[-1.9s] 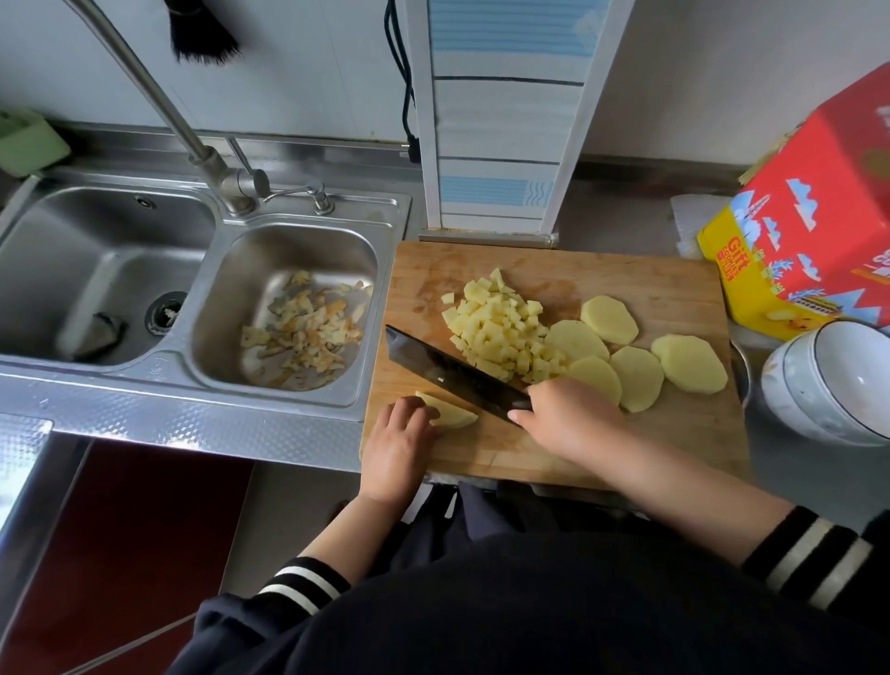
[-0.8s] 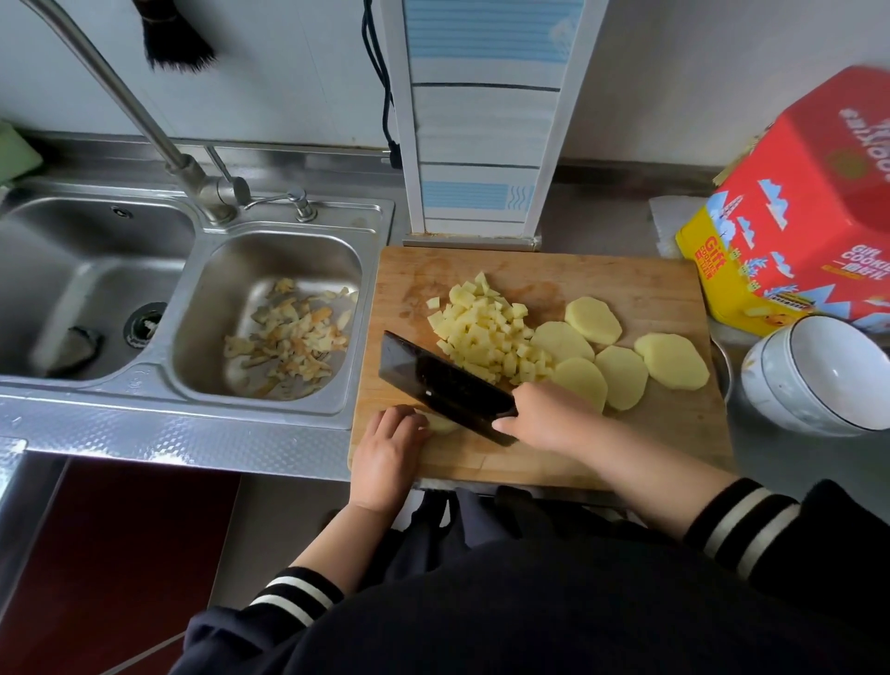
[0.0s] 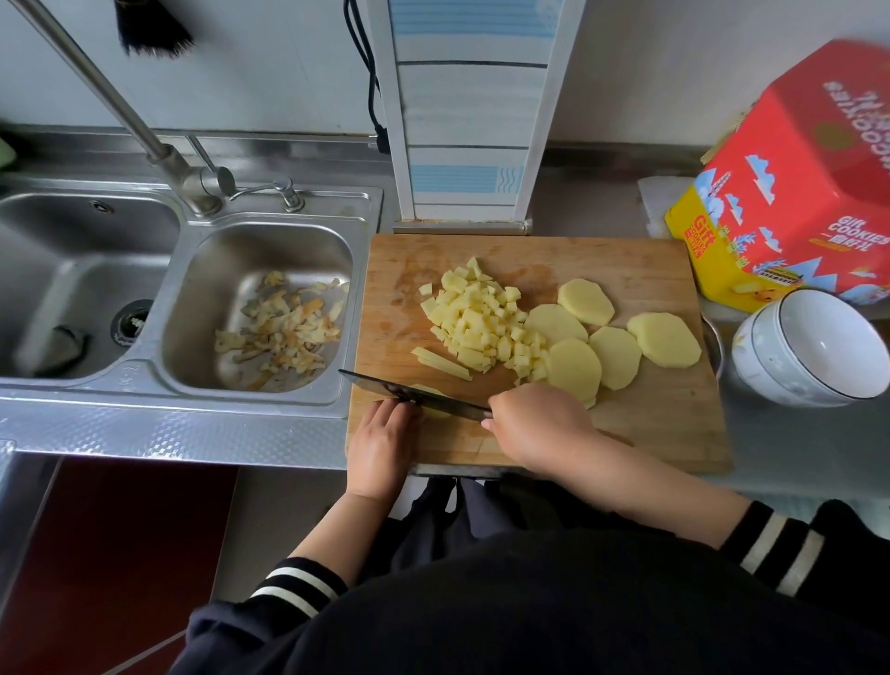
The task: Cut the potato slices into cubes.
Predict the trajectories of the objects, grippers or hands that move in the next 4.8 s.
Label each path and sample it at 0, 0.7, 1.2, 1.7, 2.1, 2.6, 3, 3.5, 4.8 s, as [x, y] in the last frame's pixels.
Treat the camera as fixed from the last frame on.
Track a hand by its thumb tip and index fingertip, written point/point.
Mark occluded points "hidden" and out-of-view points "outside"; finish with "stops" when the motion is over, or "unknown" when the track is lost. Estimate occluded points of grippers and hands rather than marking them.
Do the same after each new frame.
black cleaver: [420, 397] [433, 390] [437, 385] [462, 399] [455, 408] [433, 394] [487, 333] [495, 341] [466, 356]
bunch of potato strips: [430, 405] [430, 412] [447, 388] [455, 380] [454, 378] [444, 380] [441, 385] [444, 386] [436, 387]
left hand: [417, 416]/[410, 417] [417, 412]/[411, 416] [413, 329]/[408, 322] [460, 364]/[433, 383] [463, 371]/[420, 399] [367, 218]/[376, 225] [421, 422]/[423, 351] [441, 412]/[450, 345] [449, 406]/[416, 371]
right hand: [486, 409]/[506, 421] [491, 410]/[518, 417] [492, 400]/[507, 414] [506, 405]/[492, 375] [500, 406]/[488, 391] [503, 408]/[500, 389] [538, 380]/[546, 364] [545, 386]/[556, 368] [512, 390]/[513, 391]

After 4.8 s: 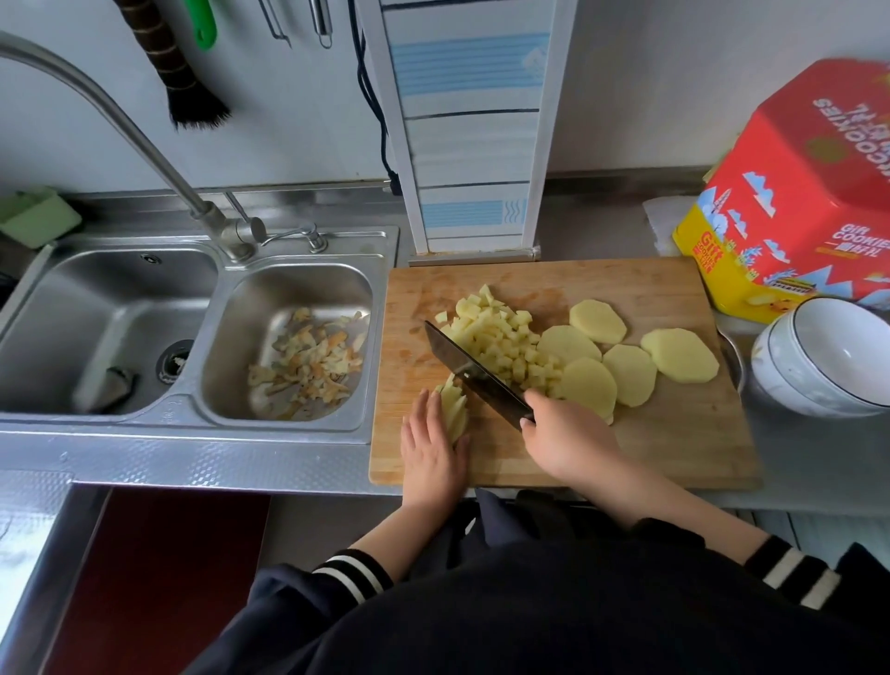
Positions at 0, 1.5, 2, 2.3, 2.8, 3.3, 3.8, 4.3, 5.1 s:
black cleaver: [480, 379] [451, 390] [469, 379] [446, 383] [440, 396] [459, 386] [439, 402] [442, 403] [439, 409]
bunch of potato strips: [452, 409] [452, 410] [450, 411] [451, 410] [451, 419] [451, 417] [453, 424] [450, 425] [447, 431]
left hand: [467, 429]/[433, 395] [461, 424]/[440, 411] [461, 426]/[442, 412] [463, 431]/[444, 417] [461, 427]/[439, 416] [459, 428]/[439, 418] [456, 431]/[437, 421] [455, 430]/[432, 417] [447, 439]/[436, 431]
right hand: [526, 410]/[528, 411] [519, 420]/[521, 432] [512, 413]/[526, 417] [507, 411]/[517, 424] [522, 431]/[514, 439] [507, 422]/[518, 431] [516, 439]/[513, 448] [526, 446]/[519, 460] [504, 439]/[515, 452]

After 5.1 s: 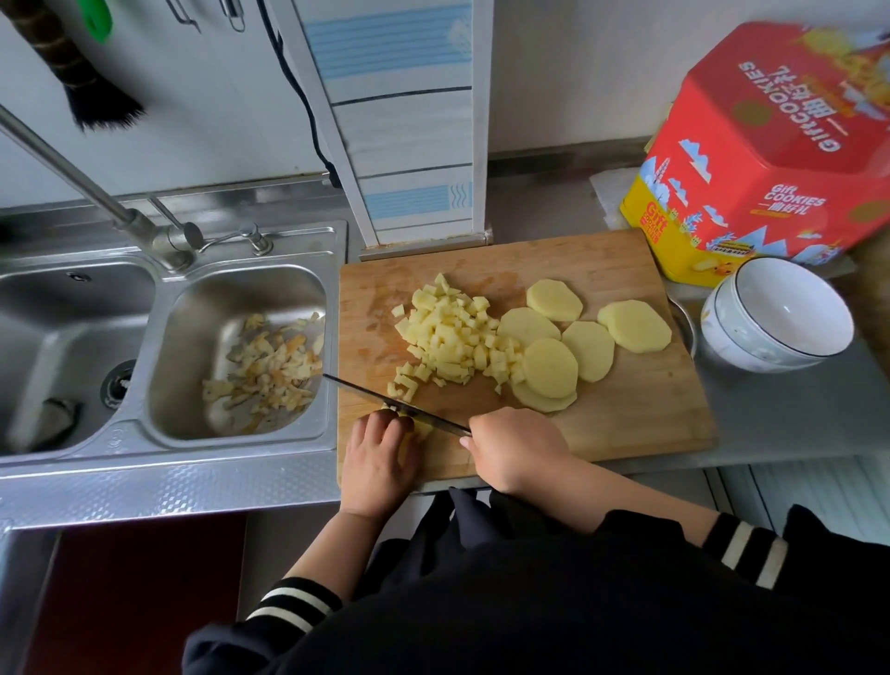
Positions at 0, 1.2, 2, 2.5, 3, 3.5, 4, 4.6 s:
bunch of potato strips: [412, 427] [401, 431] [403, 436] [397, 434] [389, 430] [394, 437] stops
left hand: [413, 435]/[403, 428] [407, 436]/[395, 434] [409, 436]/[391, 431] [409, 453]/[384, 436] [405, 454]/[392, 461] [377, 442]/[364, 431] [372, 440]/[367, 436] [386, 441]/[374, 432]
right hand: [469, 429]/[481, 440] [457, 431]/[472, 441] [458, 431]/[471, 439] [459, 425]/[475, 436] [455, 438]/[471, 449] [454, 438]/[471, 450] [473, 445]/[478, 463] [455, 429]/[477, 443]

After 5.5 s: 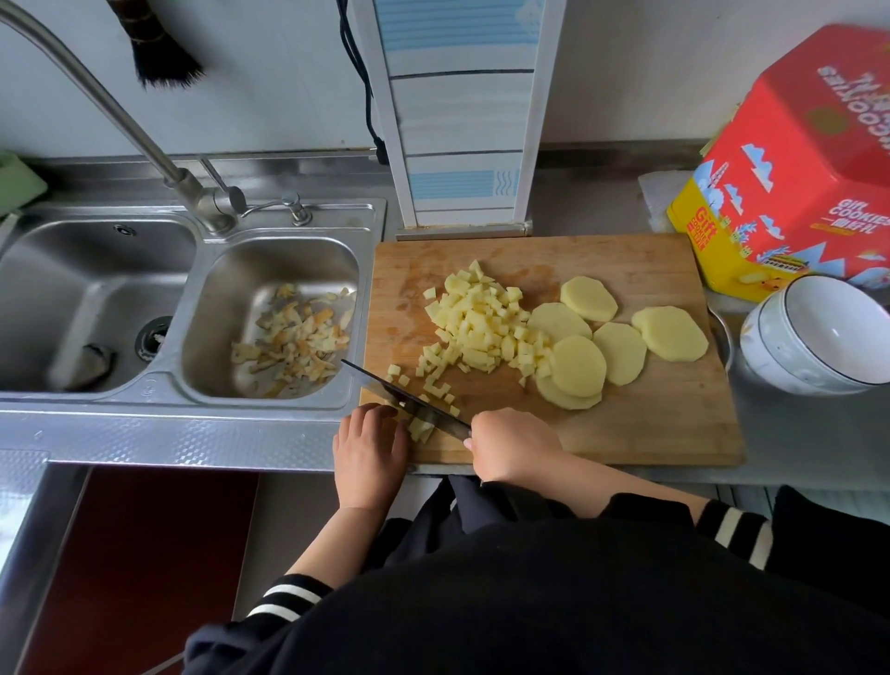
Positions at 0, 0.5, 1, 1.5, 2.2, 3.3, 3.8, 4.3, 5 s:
black cleaver: [414, 404] [421, 386] [405, 407] [399, 407] [415, 398] [436, 365] [472, 319] [428, 391] [470, 314]
bunch of potato strips: [417, 425] [415, 431] [415, 436] [410, 432] [415, 434] [430, 382] [430, 382] [438, 356] hidden
left hand: [402, 423]/[390, 422] [399, 426]/[390, 423] [389, 430]/[388, 432] [409, 434]/[393, 432] [406, 432]/[395, 427] [397, 444]/[367, 425] [413, 376]/[402, 360] [334, 378]/[331, 365] [455, 339]/[427, 303]
right hand: [487, 443]/[493, 460] [470, 422]/[485, 430] [464, 442]/[478, 450] [479, 447]/[488, 465] [473, 430]/[486, 444] [475, 397]/[499, 414] [505, 365]/[531, 388] [473, 412]/[498, 425] [502, 353]/[521, 370]

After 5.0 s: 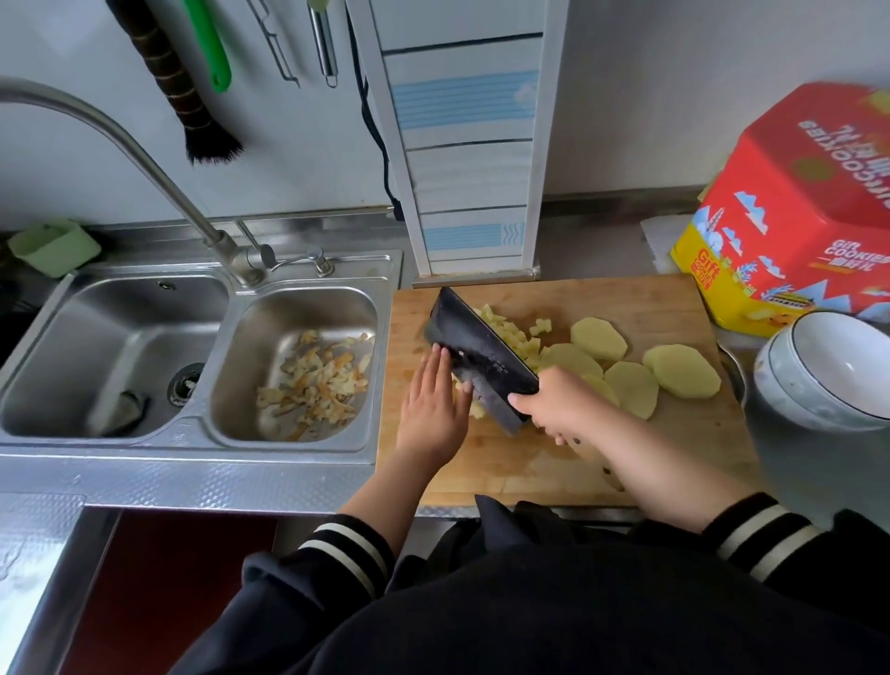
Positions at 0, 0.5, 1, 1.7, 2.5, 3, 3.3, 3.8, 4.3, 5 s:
black cleaver: [481, 358] [514, 333] [521, 329] [539, 312] [737, 322] [735, 327] [733, 330] [744, 339] [738, 350] [713, 345]
stack of round potato slices: [599, 391] [599, 391] [599, 391] [599, 391] [633, 397] [636, 405] [640, 409] [650, 412] [639, 428] [659, 428]
left hand: [468, 382]/[441, 347] [503, 402]/[490, 354] [505, 368]/[493, 326] [450, 359]/[457, 345] [603, 422]/[608, 354] [590, 445]/[610, 381] [589, 435]/[602, 387] [609, 408]/[607, 395] [580, 463]/[603, 393] [612, 438]/[622, 413]
right hand: [513, 394]/[532, 411] [528, 377]/[535, 399] [535, 375]/[544, 396] [555, 362]/[568, 385] [722, 385]/[727, 417] [718, 387]/[721, 415] [718, 391]/[722, 419] [726, 400]/[727, 431] [723, 407]/[725, 445] [703, 405]/[708, 436]

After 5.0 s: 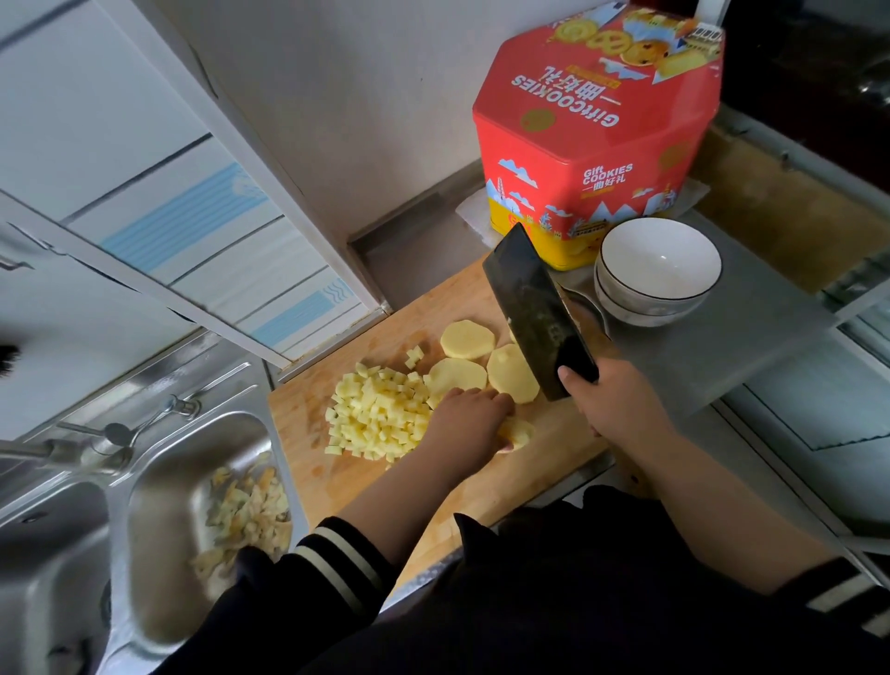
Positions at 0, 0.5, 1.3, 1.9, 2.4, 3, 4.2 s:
black cleaver: [538, 312] [455, 333] [403, 386] [393, 393] [384, 413] [374, 486] [352, 484]
stack of round potato slices: [512, 433] [363, 505] [361, 516] [366, 515] [370, 511] [362, 534] [385, 507]
left hand: [511, 433]/[510, 403] [367, 493]/[352, 473] [383, 531]/[337, 488] [378, 543]/[360, 476] [378, 537]/[356, 484] [376, 553]/[346, 503] [394, 522]/[387, 516]
right hand: [559, 368]/[574, 394] [494, 385]/[519, 408] [455, 428]/[481, 443] [446, 434]/[466, 446] [438, 445]/[462, 460] [419, 491]/[439, 483] [408, 477]/[434, 482]

